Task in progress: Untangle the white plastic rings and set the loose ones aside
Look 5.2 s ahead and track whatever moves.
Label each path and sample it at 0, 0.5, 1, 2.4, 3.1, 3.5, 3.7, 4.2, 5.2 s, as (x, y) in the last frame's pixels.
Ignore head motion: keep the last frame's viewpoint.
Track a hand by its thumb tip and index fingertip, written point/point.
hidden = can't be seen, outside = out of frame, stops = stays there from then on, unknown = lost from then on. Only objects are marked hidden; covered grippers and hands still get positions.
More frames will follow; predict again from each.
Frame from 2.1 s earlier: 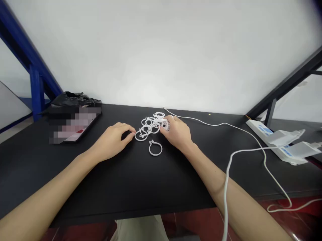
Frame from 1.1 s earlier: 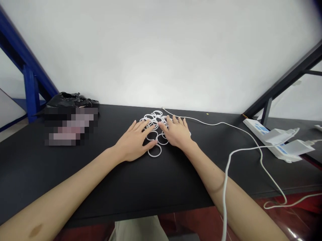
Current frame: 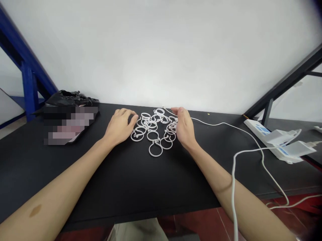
white plastic ring: hidden hidden hidden (144, 129) (144, 125) (148, 126) (148, 126) (150, 128) (149, 122)
left hand: (137, 115)/(136, 116) (133, 123)/(138, 122) (131, 126)/(140, 131) (139, 126)/(142, 129) (145, 123)/(144, 122) (148, 124)/(149, 125) (150, 125)/(150, 127) (151, 129)/(148, 132) (153, 124)/(152, 127)
right hand: (181, 108)/(170, 109) (177, 109)/(168, 119) (152, 137)/(150, 131) (146, 146)/(142, 136) (148, 136)/(146, 129) (153, 131)/(150, 121) (153, 132)/(152, 123) (154, 131)/(153, 129) (155, 126)/(156, 125)

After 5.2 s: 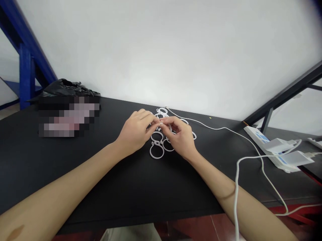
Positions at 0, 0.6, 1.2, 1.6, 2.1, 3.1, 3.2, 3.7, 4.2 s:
white plastic ring: (158, 122) (148, 114) (133, 113) (121, 112) stops
white plastic ring: (157, 137) (157, 137) (157, 136) (155, 135) (157, 124) (153, 124) (143, 120) (114, 115) (114, 115)
white plastic ring: (157, 151) (157, 151) (157, 151) (161, 144) (157, 147) (157, 147) (157, 147) (158, 146) (154, 125)
left hand: (159, 124)/(158, 127) (146, 112)/(145, 113) (131, 113)/(134, 112) (146, 132)/(152, 136) (158, 128)/(155, 129) (159, 128)/(158, 119) (151, 118)/(149, 110) (147, 116)/(147, 107) (155, 119)/(157, 124)
right hand: (162, 126)/(162, 125) (159, 127)/(161, 120) (163, 141)/(158, 141) (163, 137)/(159, 138) (165, 124)/(164, 122) (162, 125)/(161, 120) (159, 129)/(159, 120) (156, 137)/(157, 138) (162, 128)/(158, 122)

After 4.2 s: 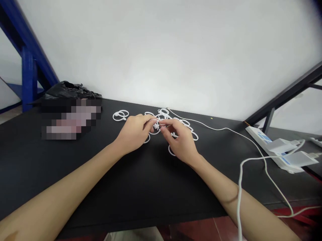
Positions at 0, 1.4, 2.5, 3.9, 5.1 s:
white plastic ring: (155, 127) (115, 109) (115, 109) (115, 109) hidden
white plastic ring: (146, 139) (150, 130) (139, 114) (112, 116) hidden
white plastic ring: hidden hidden hidden (152, 127) (122, 114)
left hand: (156, 121)/(158, 125) (149, 124)/(152, 125) (142, 117)/(141, 108) (156, 131)/(155, 123) (154, 127)/(155, 129)
right hand: (163, 129)/(160, 124) (157, 136)/(154, 134) (162, 131)/(158, 121) (162, 127)/(157, 123) (162, 129)/(159, 119)

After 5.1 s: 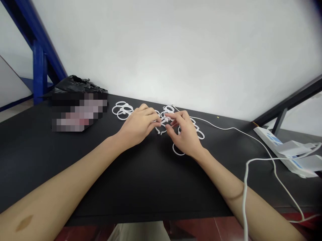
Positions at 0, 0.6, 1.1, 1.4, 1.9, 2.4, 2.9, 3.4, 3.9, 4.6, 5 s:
white plastic ring: (163, 120) (165, 122) (152, 114) (145, 110) (134, 103) stops
white plastic ring: (162, 129) (162, 129) (162, 129) (159, 128) (160, 128) (147, 113) hidden hidden hidden hidden hidden
white plastic ring: hidden hidden hidden hidden hidden (180, 141) (174, 138) (171, 127) (165, 129) hidden hidden
left hand: (160, 122)/(160, 125) (163, 124)/(162, 126) (152, 113)/(151, 115) (142, 115)/(150, 109) (161, 133)/(163, 121) (150, 116)/(151, 106) (172, 146)/(167, 141) (170, 132)/(168, 125) (168, 136)/(169, 126) (137, 112)/(135, 98) (154, 110)/(153, 117)
right hand: (167, 124)/(165, 115) (169, 120)/(165, 118) (163, 126)/(162, 116) (160, 135)/(158, 135) (167, 126)/(164, 125) (172, 123)/(172, 125) (173, 130)/(177, 140) (174, 120)/(174, 122) (172, 122)/(167, 123) (153, 124)/(153, 121) (155, 122)/(154, 122)

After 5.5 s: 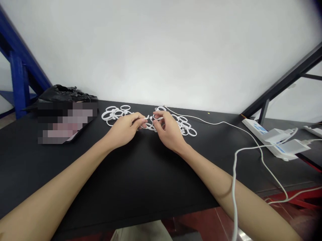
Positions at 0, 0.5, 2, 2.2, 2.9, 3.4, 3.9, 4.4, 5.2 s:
white plastic ring: (150, 126) (145, 140) (138, 120) (139, 118) hidden hidden hidden hidden hidden
white plastic ring: (149, 120) (147, 129) (147, 125) (150, 121) (152, 118) (153, 123) (150, 121) (155, 125) hidden
left hand: (147, 119)/(146, 127) (149, 120)/(149, 124) (141, 112)/(143, 113) (139, 111)/(140, 111) (134, 118)/(138, 108) (153, 125)/(157, 118) (153, 131)/(152, 137) (154, 126)/(154, 129) (146, 124)/(146, 123)
right hand: (155, 121)/(153, 114) (151, 122)/(150, 124) (151, 124)/(153, 120) (154, 121)/(154, 115) (158, 116)/(157, 112) (157, 116)/(155, 116) (149, 124)/(145, 123) (157, 116)/(153, 121) (154, 123)/(150, 124)

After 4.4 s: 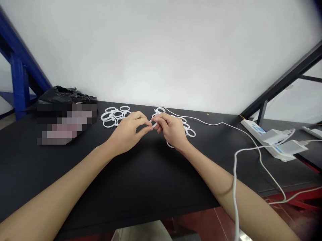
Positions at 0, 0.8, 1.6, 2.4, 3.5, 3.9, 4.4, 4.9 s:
left hand: (152, 126)/(152, 129) (145, 124)/(145, 123) (149, 127)/(153, 117) (143, 125)/(149, 114) (149, 125)/(147, 129) (141, 124)/(143, 119) (148, 127)/(151, 131) (153, 129)/(153, 131)
right hand: (156, 117)/(152, 121) (153, 123)/(149, 124) (152, 119)/(152, 125) (154, 123)/(153, 122) (154, 118)/(149, 114) (153, 131)/(158, 125) (155, 117)/(151, 123) (153, 117)/(149, 121)

